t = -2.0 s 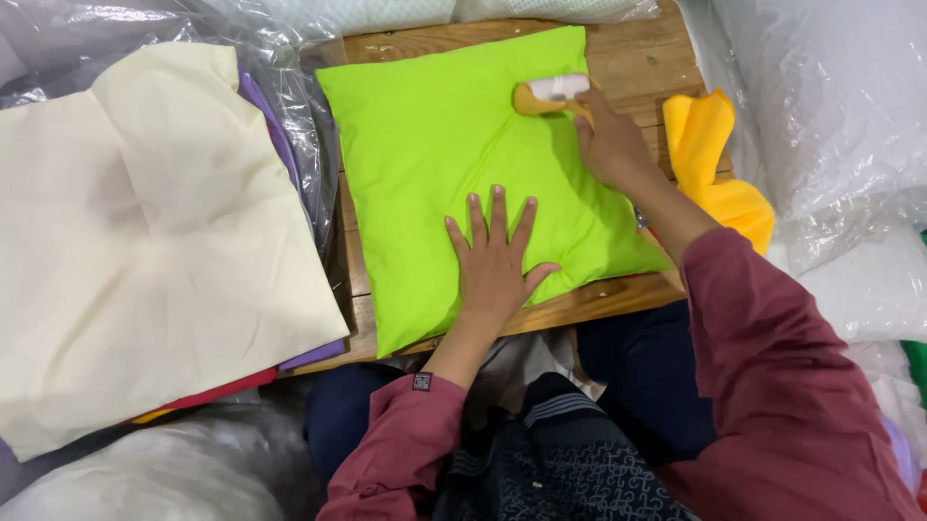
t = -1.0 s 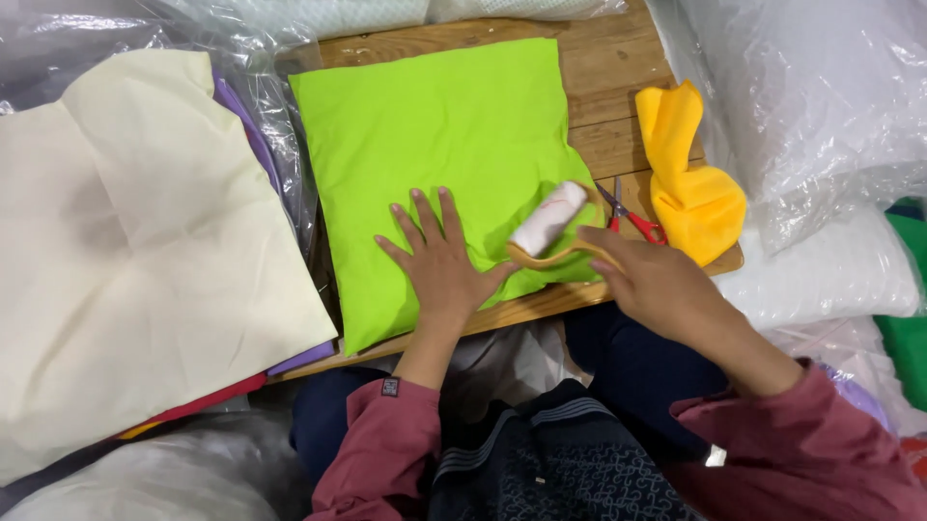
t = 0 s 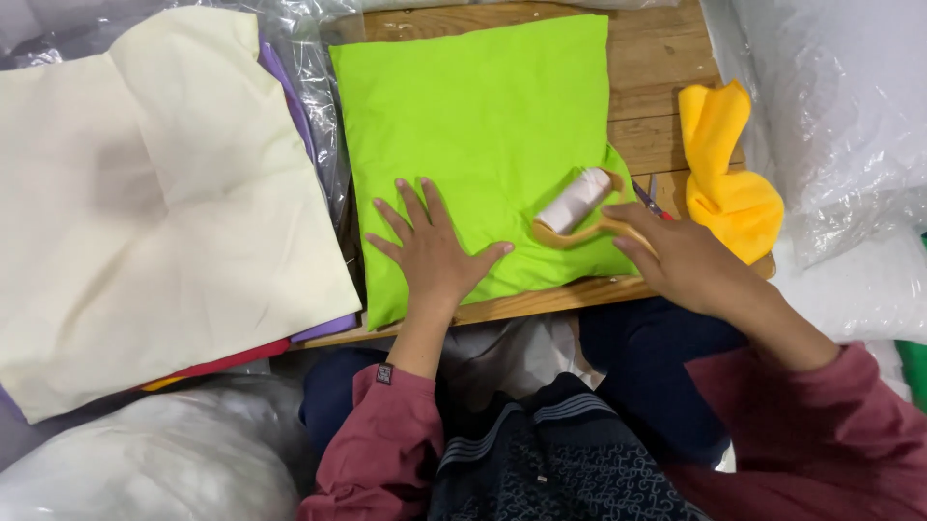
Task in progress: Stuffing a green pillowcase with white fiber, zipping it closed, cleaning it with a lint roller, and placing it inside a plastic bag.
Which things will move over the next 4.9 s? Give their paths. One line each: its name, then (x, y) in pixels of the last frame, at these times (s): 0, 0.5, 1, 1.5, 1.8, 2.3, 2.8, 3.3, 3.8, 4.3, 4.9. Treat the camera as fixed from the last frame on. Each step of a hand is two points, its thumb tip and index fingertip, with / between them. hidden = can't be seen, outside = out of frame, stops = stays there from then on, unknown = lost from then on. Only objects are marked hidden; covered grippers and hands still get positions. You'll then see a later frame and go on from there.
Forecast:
lint roller with yellow handle: (582, 211) (460, 119) (449, 109) (572, 250) (458, 186) (450, 170) (579, 204) (522, 110) (640, 230) (679, 82) (672, 93)
left hand: (508, 250)/(423, 184) (506, 254)/(427, 187) (509, 250)/(419, 188) (501, 282)/(413, 199) (496, 272)/(405, 199) (499, 259)/(396, 196) (498, 276)/(414, 191) (508, 264)/(423, 182) (503, 264)/(410, 188) (462, 222)/(373, 166) (417, 217)/(350, 179)
right hand: (617, 236)/(602, 212) (484, 143)/(470, 122) (467, 135)/(462, 115) (617, 276)/(593, 250) (488, 205)/(474, 191) (478, 192)/(457, 166) (611, 226)/(597, 207) (545, 139)/(536, 116) (680, 236)/(657, 222) (689, 111)/(696, 88) (661, 122)/(681, 112)

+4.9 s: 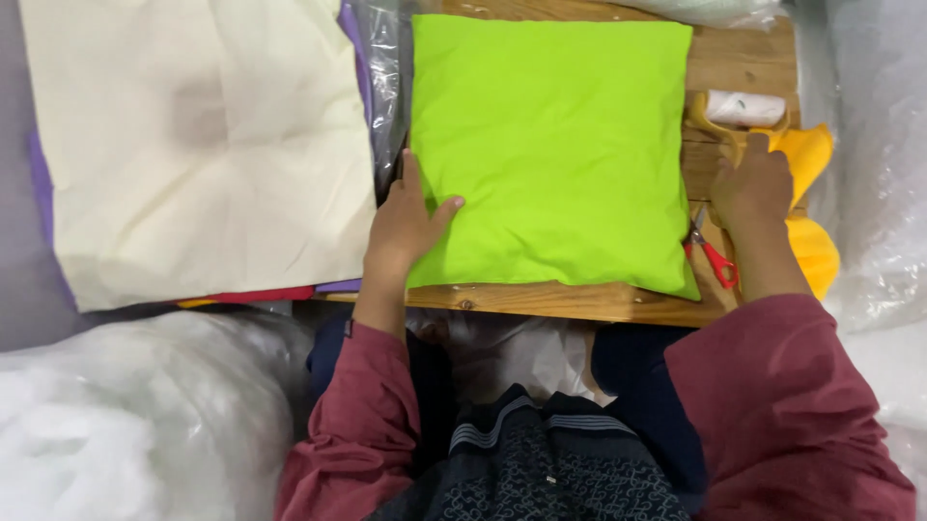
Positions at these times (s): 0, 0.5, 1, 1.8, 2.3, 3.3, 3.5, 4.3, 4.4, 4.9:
clear plastic zip bag: hidden hidden hidden (387, 95) (412, 120) (564, 142) (569, 144) (572, 139) (569, 136) (561, 136)
left hand: (459, 197)/(404, 149) (378, 171)/(363, 146) (384, 162)/(385, 132) (378, 159)/(367, 131) (333, 160)/(310, 125) (499, 273)/(527, 242) (516, 263)/(533, 255) (547, 254)/(533, 239) (531, 234)/(530, 226) (438, 169)/(434, 166)
right hand: (726, 151)/(750, 145) (622, 178)/(638, 147) (536, 161)/(529, 139) (381, 124)/(381, 124) outside/(516, 10) (539, 286)/(536, 274) (550, 278)/(546, 269) (576, 250)/(566, 243) (579, 252)/(567, 244) (712, 209)/(687, 220)

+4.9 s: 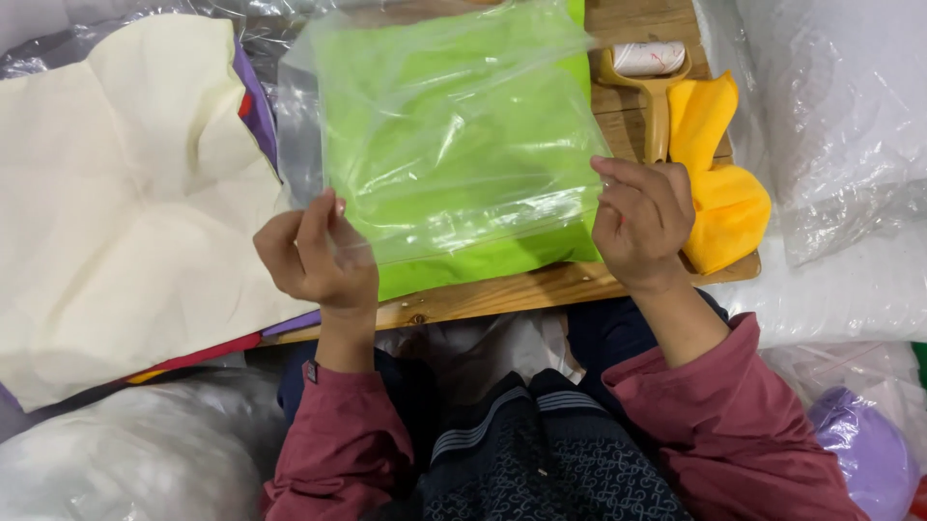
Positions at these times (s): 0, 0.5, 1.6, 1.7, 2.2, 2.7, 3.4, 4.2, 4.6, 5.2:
lime green pillow: (461, 145) (461, 145) (499, 172) (495, 167) (490, 161) (482, 158) (671, 112) (461, 245) (475, 245) (478, 213)
clear plastic zip bag: (452, 133) (457, 128) (418, 125) (399, 107) (281, 75) (264, 95) (248, 111) (242, 133) (234, 135) (390, 100)
left hand: (336, 192)/(332, 190) (410, 208)/(398, 230) (297, 169)/(285, 87) (286, 127)/(276, 16) (220, 122)/(200, 98) (317, 182)/(310, 124) (333, 190)/(323, 113) (398, 206)/(397, 158) (393, 208)/(395, 152) (464, 219)/(510, 180)
right hand: (620, 175)/(599, 191) (637, 160)/(651, 108) (505, 153)/(544, 111) (488, 184)/(536, 120) (565, 152)/(543, 132) (451, 195)/(485, 148) (656, 129)/(675, 114) (484, 248)/(473, 205) (457, 141)/(507, 111) (479, 163)/(476, 147)

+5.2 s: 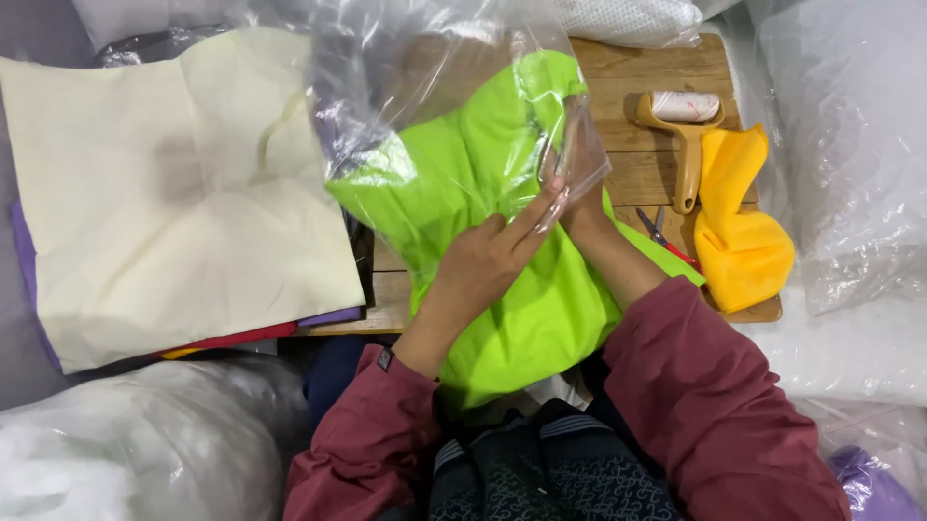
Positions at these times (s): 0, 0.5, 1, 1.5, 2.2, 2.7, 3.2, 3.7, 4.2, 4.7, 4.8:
lime green pillow: (507, 232) (531, 252) (531, 238) (521, 217) (500, 258) (505, 226) (499, 149) (492, 142) (509, 177) (487, 101) (486, 110)
clear plastic zip bag: (452, 116) (488, 98) (494, 130) (529, 101) (495, 142) (489, 136) (485, 107) (474, 104) (503, 145) (483, 127) (480, 132)
left hand: (504, 230)/(552, 198) (466, 195)/(477, 185) (538, 245)/(534, 224) (423, 179)/(421, 139) (439, 230)/(447, 212) (515, 237)/(529, 227) (528, 254)/(535, 256) (467, 238)/(409, 210) (399, 203)/(401, 170) (383, 246)/(391, 242) (387, 248)/(392, 242)
right hand: (516, 184)/(513, 170) (499, 236)/(511, 186) (508, 164)/(520, 156) (566, 140)/(565, 122) (467, 204)/(489, 153) (470, 209)/(485, 148) (438, 123)/(458, 60) (445, 108)/(456, 67) (453, 261)/(454, 182) (430, 153)/(427, 71) (431, 157)/(425, 89)

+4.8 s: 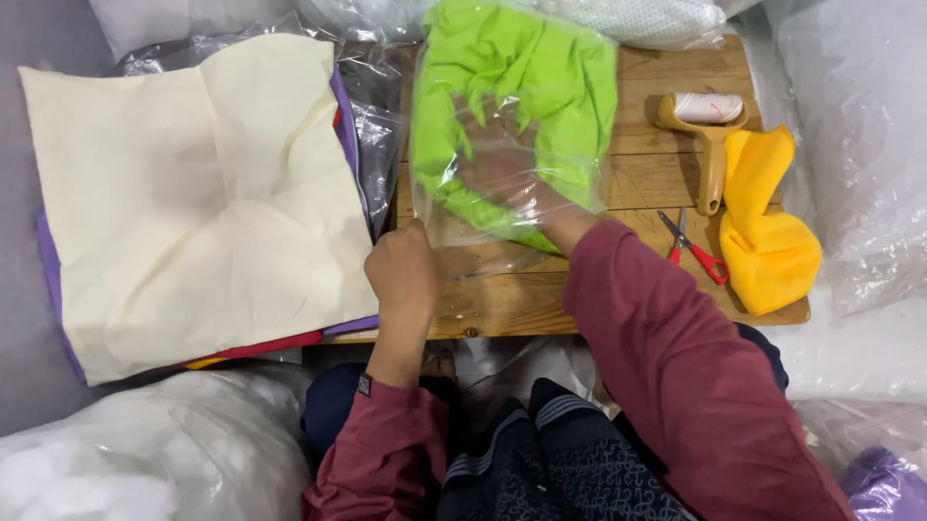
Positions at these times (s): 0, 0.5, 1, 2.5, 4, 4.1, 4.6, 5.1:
lime green pillow: (513, 119) (507, 132) (512, 139) (537, 165) (500, 144) (499, 144) (511, 146) (525, 151)
clear plastic zip bag: (508, 140) (507, 154) (518, 160) (536, 182) (503, 160) (501, 160) (516, 164) (530, 168)
left hand: (414, 259)/(420, 253) (534, 241)/(560, 218) (485, 286)/(535, 223) (543, 219)/(514, 170) (557, 247)/(499, 183) (558, 247)/(501, 182) (562, 252)/(506, 186) (547, 220)/(503, 180)
right hand: (456, 166)/(452, 99) (561, 280)/(567, 208) (583, 216)/(577, 176) (542, 214)/(540, 168) (455, 148)/(448, 107) (450, 133)/(446, 90) (546, 190)/(538, 154) (611, 186)/(616, 172)

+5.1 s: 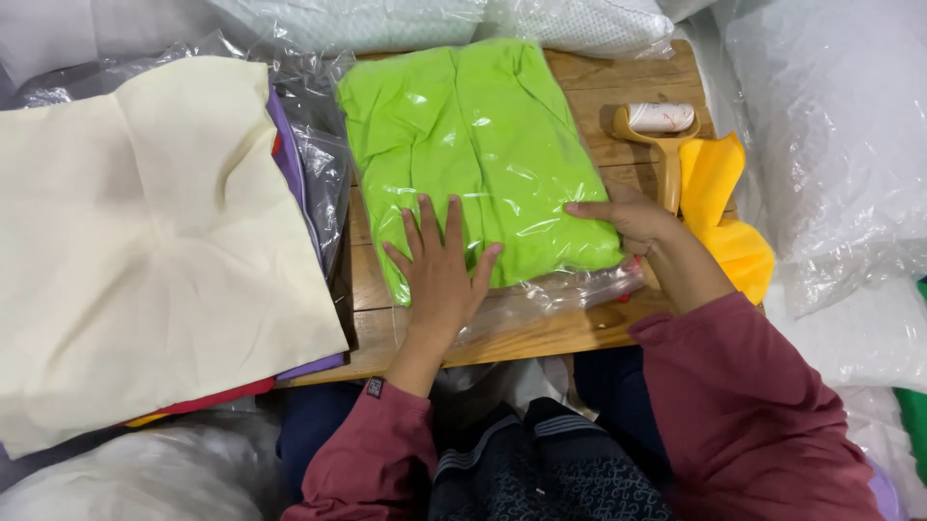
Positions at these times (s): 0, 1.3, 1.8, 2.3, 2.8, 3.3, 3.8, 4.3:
lime green pillow: (475, 171) (453, 211) (446, 201) (461, 215) (459, 204) stops
clear plastic zip bag: (481, 188) (460, 227) (450, 213) (469, 233) (465, 222) stops
left hand: (500, 245)/(453, 202) (455, 229)/(421, 180) (475, 232)/(424, 181) (459, 227)/(428, 193) (499, 282)/(446, 235) (509, 273)/(448, 221) (533, 301)/(456, 228) (498, 260)/(447, 214)
right hand: (564, 204)/(569, 186) (443, 214)/(427, 178) (423, 145)/(429, 102) (499, 280)/(488, 227) (360, 216)/(344, 168) (361, 166)/(347, 136) (459, 177)/(457, 136) (485, 223)/(473, 188)

